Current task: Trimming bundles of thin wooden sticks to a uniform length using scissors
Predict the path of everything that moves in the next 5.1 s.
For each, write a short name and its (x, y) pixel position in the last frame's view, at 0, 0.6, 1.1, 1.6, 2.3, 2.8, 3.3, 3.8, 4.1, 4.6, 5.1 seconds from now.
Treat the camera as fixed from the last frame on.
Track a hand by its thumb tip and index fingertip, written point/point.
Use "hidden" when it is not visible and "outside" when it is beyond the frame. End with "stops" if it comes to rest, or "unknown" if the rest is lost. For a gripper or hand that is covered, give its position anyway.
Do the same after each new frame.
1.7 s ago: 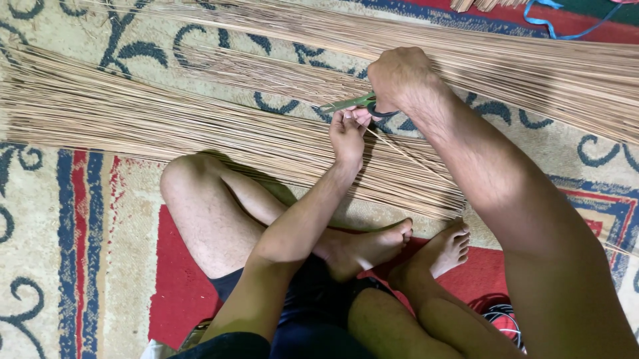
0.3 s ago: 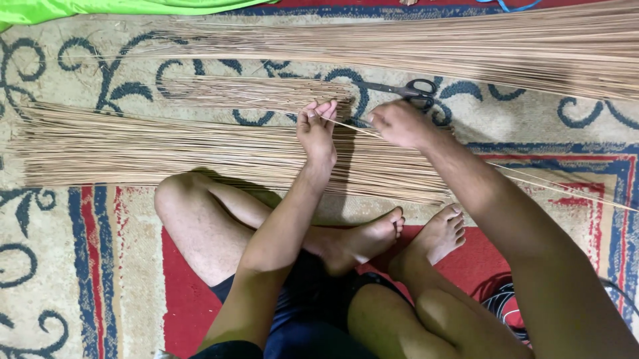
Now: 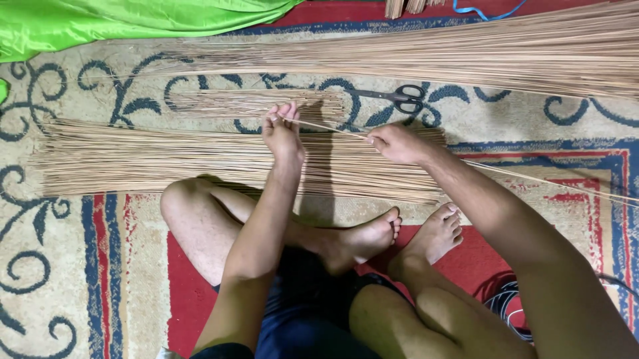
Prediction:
thin wooden stick: (454, 159) (470, 168) (437, 159) (382, 151) (338, 141) (270, 139) (247, 141) (252, 135) (254, 147) hidden hidden
left hand: (270, 116)/(274, 108) (336, 118)/(317, 88) (335, 154)/(343, 147) (336, 157)/(346, 153) (327, 151)/(329, 150) (326, 149)/(325, 151) (343, 158)/(349, 158) (356, 151)/(362, 147) (366, 160)/(371, 157) (365, 155)/(369, 140) (368, 161)/(365, 138)
right hand: (371, 142)/(373, 149) (371, 146)/(366, 149) (378, 153)/(374, 157) (393, 160)/(385, 162) (407, 155)/(405, 154) (411, 158)/(407, 155) (426, 157)/(422, 158) (451, 148)/(445, 145) (447, 157)/(444, 154) (459, 146)/(454, 144) (457, 129)/(454, 142)

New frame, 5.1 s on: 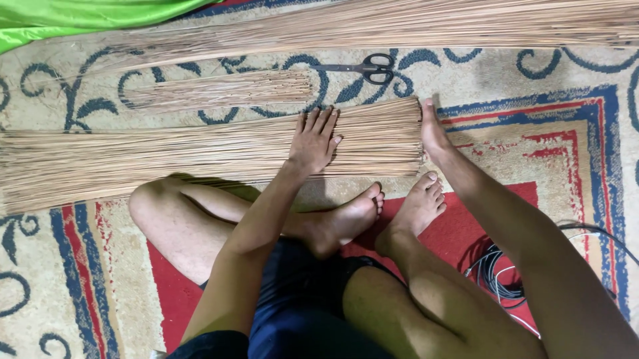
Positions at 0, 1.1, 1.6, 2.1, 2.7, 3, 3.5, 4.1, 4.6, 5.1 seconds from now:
thin wooden stick: hidden hidden hidden hidden hidden hidden hidden (266, 41) (274, 36) (308, 60)
right hand: (425, 94)/(426, 108) (441, 112)/(446, 129) (432, 120)/(440, 134) (429, 121)/(437, 134) (337, 84)/(348, 72) (286, 86)/(297, 69) (283, 65)/(296, 52) (266, 53)/(276, 35) (274, 56)/(285, 38) (271, 94)/(272, 85)

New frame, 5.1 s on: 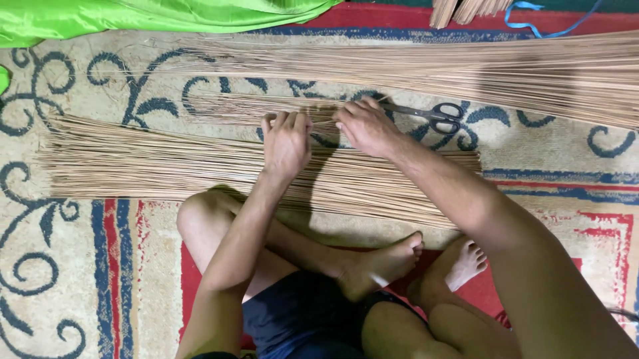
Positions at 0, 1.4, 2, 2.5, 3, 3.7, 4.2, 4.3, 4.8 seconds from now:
thin wooden stick: (384, 101) (489, 146) (403, 167) (372, 155) (355, 162) (297, 173) (292, 161) (293, 165) (288, 177)
long thin wooden stick: hidden (527, 111) (507, 120) stops
left hand: (306, 130)/(307, 127) (370, 172)/(364, 169) (361, 183)/(357, 181) (329, 163)/(326, 161) (346, 168)/(349, 162) (374, 178)/(375, 178) (382, 171)/(390, 170) (386, 180)/(395, 178) (390, 196)/(404, 191)
right hand: (339, 127)/(341, 118) (407, 162)/(411, 161) (423, 167)/(425, 162) (438, 166)/(438, 162) (424, 174)/(425, 171) (427, 175)/(425, 169) (468, 178)/(468, 176) (469, 182)/(469, 180) (468, 197)/(471, 192)

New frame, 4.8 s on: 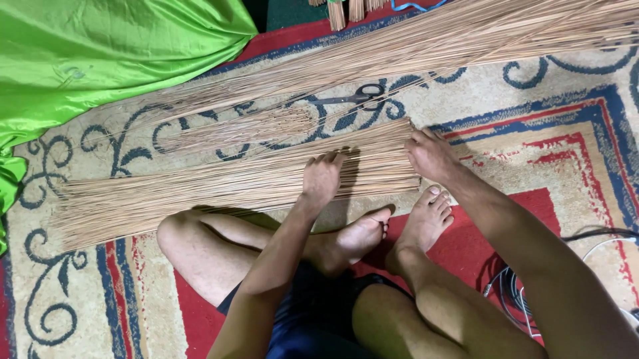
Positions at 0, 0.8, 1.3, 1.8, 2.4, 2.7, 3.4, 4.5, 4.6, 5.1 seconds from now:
thin wooden stick: (240, 175) hidden hidden hidden (243, 171) (236, 156) (240, 170) (260, 172) (264, 164) (287, 165)
left hand: (333, 170)/(343, 162) (330, 177)/(340, 169) (330, 177)/(341, 169) (332, 177)/(342, 170) (323, 158)/(328, 154) (322, 144)/(323, 143) (322, 139)/(323, 142) (319, 160)/(325, 160) (304, 158)/(311, 158) (331, 164)/(337, 166)
right hand: (408, 154)/(409, 149) (406, 161)/(409, 156) (405, 160)/(409, 157) (401, 156)/(408, 155) (406, 145)/(400, 141) (405, 133)/(403, 120) (406, 107)/(414, 92) (378, 153)/(372, 153) (391, 149)/(386, 148) (361, 160)/(360, 160)

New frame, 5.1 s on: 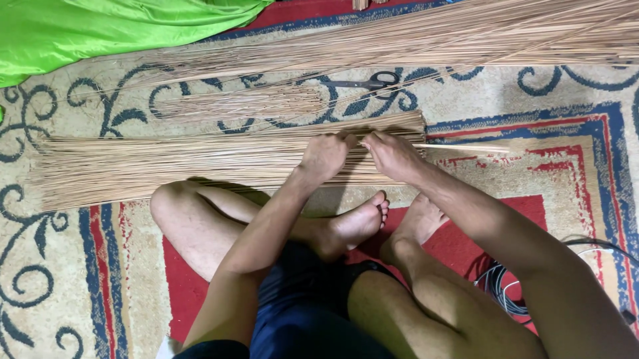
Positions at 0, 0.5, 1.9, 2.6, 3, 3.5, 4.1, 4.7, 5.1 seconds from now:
thin wooden stick: (295, 147) (333, 141) (434, 151) (451, 146) (456, 153) (452, 151) (440, 144) (438, 142) (426, 136)
left hand: (340, 149)/(345, 152) (308, 152)/(315, 151) (333, 157)/(336, 156) (315, 158)/(318, 159) (324, 160)/(328, 159) (296, 155)/(300, 154) (271, 148)/(253, 139) (280, 142)/(284, 132) (280, 139)/(284, 129)
right hand: (371, 149)/(369, 149) (400, 148)/(396, 145) (388, 154)/(382, 153) (413, 150)/(411, 153) (362, 158)/(363, 161) (349, 152)/(346, 154) (337, 142)/(339, 147) (369, 98)/(370, 101) (378, 87)/(381, 82)

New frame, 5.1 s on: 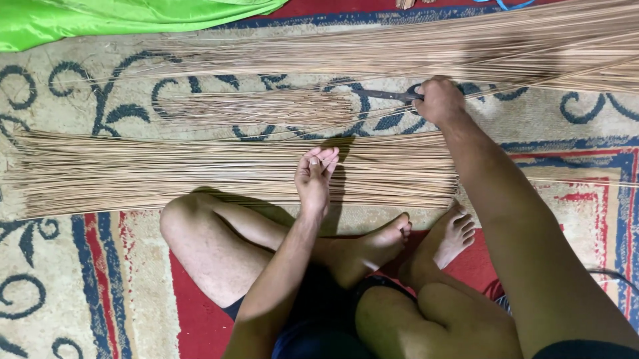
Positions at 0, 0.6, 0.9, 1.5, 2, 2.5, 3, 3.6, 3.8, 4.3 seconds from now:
black-handled scissors: (401, 96) (402, 98) (403, 93) (400, 61) (392, 97) (365, 130) (347, 123) (343, 123) (343, 125) (336, 131)
thin wooden stick: (479, 177) (474, 177) (474, 179) (473, 182) (479, 187) (469, 181) (467, 179) (466, 177) (467, 178) (435, 176)
left hand: (311, 159)/(316, 149) (313, 161)/(318, 150) (313, 161)/(319, 150) (322, 160)/(328, 153) (322, 163)/(327, 156) (322, 152)/(329, 142) (334, 137)/(341, 128) (336, 135)/(344, 126) (339, 135)/(346, 127) (339, 144)/(344, 133)
right hand: (416, 102)/(419, 95) (420, 106)/(419, 96) (418, 107)/(421, 94) (409, 90)/(413, 76) (390, 97)/(402, 114) (376, 152)/(387, 137) (372, 137)/(383, 120) (367, 132)/(375, 107) (366, 130)/(377, 112) (354, 139)/(365, 120)

